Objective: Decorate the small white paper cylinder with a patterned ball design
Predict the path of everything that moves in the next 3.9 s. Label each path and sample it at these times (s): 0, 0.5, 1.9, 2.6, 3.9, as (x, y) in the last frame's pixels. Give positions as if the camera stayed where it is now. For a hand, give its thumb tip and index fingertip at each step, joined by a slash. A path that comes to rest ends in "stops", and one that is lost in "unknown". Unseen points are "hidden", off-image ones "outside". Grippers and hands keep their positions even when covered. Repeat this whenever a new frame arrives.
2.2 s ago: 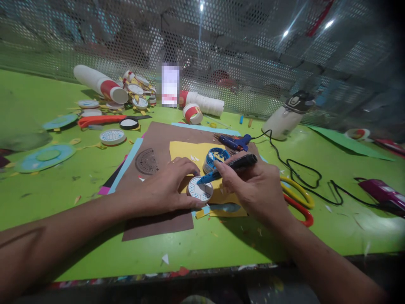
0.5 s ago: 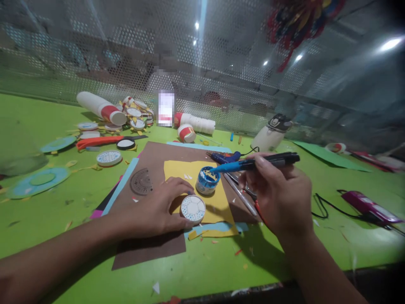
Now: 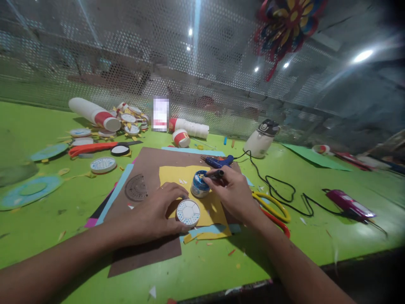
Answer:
black marker with blue tip: (213, 175) (240, 170) (208, 194) (208, 195) (214, 190)
right hand: (206, 178)/(206, 177) (240, 160)/(236, 168) (200, 194)/(201, 194) (198, 195)/(200, 196) (205, 184)/(210, 193)

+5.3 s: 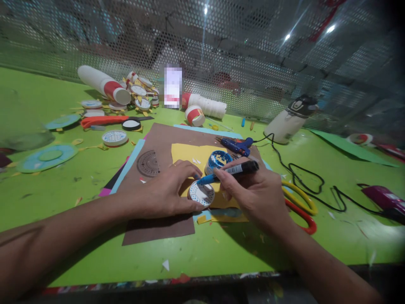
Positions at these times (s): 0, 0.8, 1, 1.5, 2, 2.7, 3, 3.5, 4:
black marker with blue tip: (228, 173) (239, 171) (236, 171) (231, 171) (229, 172) (239, 171) (242, 171) (240, 169) (233, 171)
right hand: (216, 172)/(222, 179) (228, 164)/(231, 181) (226, 166)/(226, 178) (221, 166)/(222, 175) (218, 169)/(221, 178) (226, 167)/(229, 178) (231, 161)/(232, 177) (232, 159)/(233, 169) (224, 167)/(226, 178)

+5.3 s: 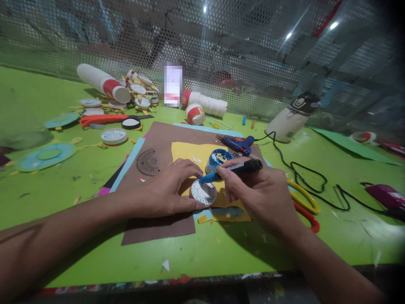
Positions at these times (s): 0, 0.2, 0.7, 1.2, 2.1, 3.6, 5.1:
black marker with blue tip: (230, 171) (230, 175) (240, 170) (234, 171) (231, 172) stops
right hand: (219, 171)/(220, 176) (216, 175)/(219, 179) (228, 166)/(232, 184) (222, 166)/(225, 176) (218, 169)/(222, 178) (218, 170)/(222, 184) (222, 169)/(223, 178)

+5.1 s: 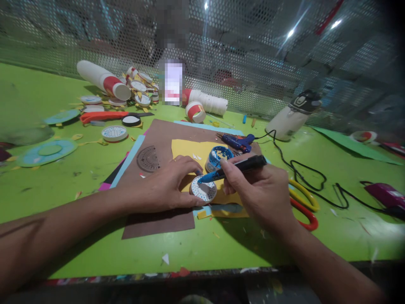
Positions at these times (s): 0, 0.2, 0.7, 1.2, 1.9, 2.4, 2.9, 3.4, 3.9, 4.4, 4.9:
black marker with blue tip: (232, 170) (230, 172) (231, 171) (230, 172) (229, 173) (235, 169) (233, 170) (229, 170) (225, 170) (226, 171) (243, 165)
right hand: (222, 165)/(223, 174) (220, 167)/(225, 190) (221, 166)/(227, 190) (219, 168)/(225, 191) (215, 171)/(217, 174) (221, 165)/(230, 191) (219, 166)/(221, 174) (215, 166)/(221, 177) (208, 166)/(218, 181) (212, 168)/(214, 178) (232, 155)/(234, 175)

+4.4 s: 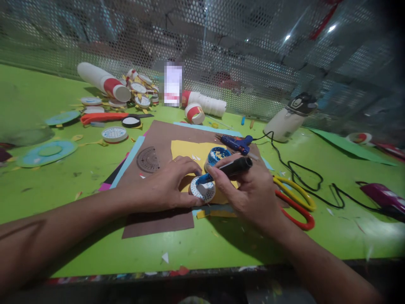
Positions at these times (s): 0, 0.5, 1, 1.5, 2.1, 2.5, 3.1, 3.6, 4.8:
black marker with blue tip: (224, 171) (240, 165) (229, 168) (227, 170) (238, 166) (234, 167) (231, 169) (230, 168) (234, 167)
right hand: (210, 168)/(213, 178) (230, 155)/(232, 175) (218, 162)/(221, 171) (213, 168)/(218, 176) (223, 160)/(226, 176) (221, 162)/(224, 176) (221, 162)/(223, 183) (219, 164)/(223, 182) (223, 161)/(228, 183)

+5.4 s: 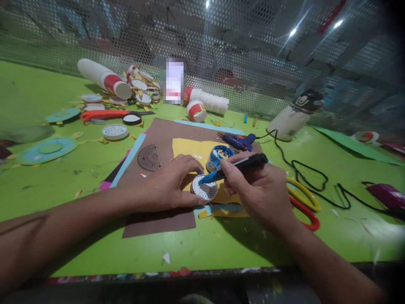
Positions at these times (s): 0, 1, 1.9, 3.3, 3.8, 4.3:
black marker with blue tip: (234, 170) (231, 170) (237, 169) (250, 165) (249, 163) (251, 161)
right hand: (222, 164)/(226, 183) (218, 165)/(223, 179) (227, 162)/(230, 181) (234, 155)/(237, 175) (237, 152)/(240, 175) (247, 144)/(241, 155)

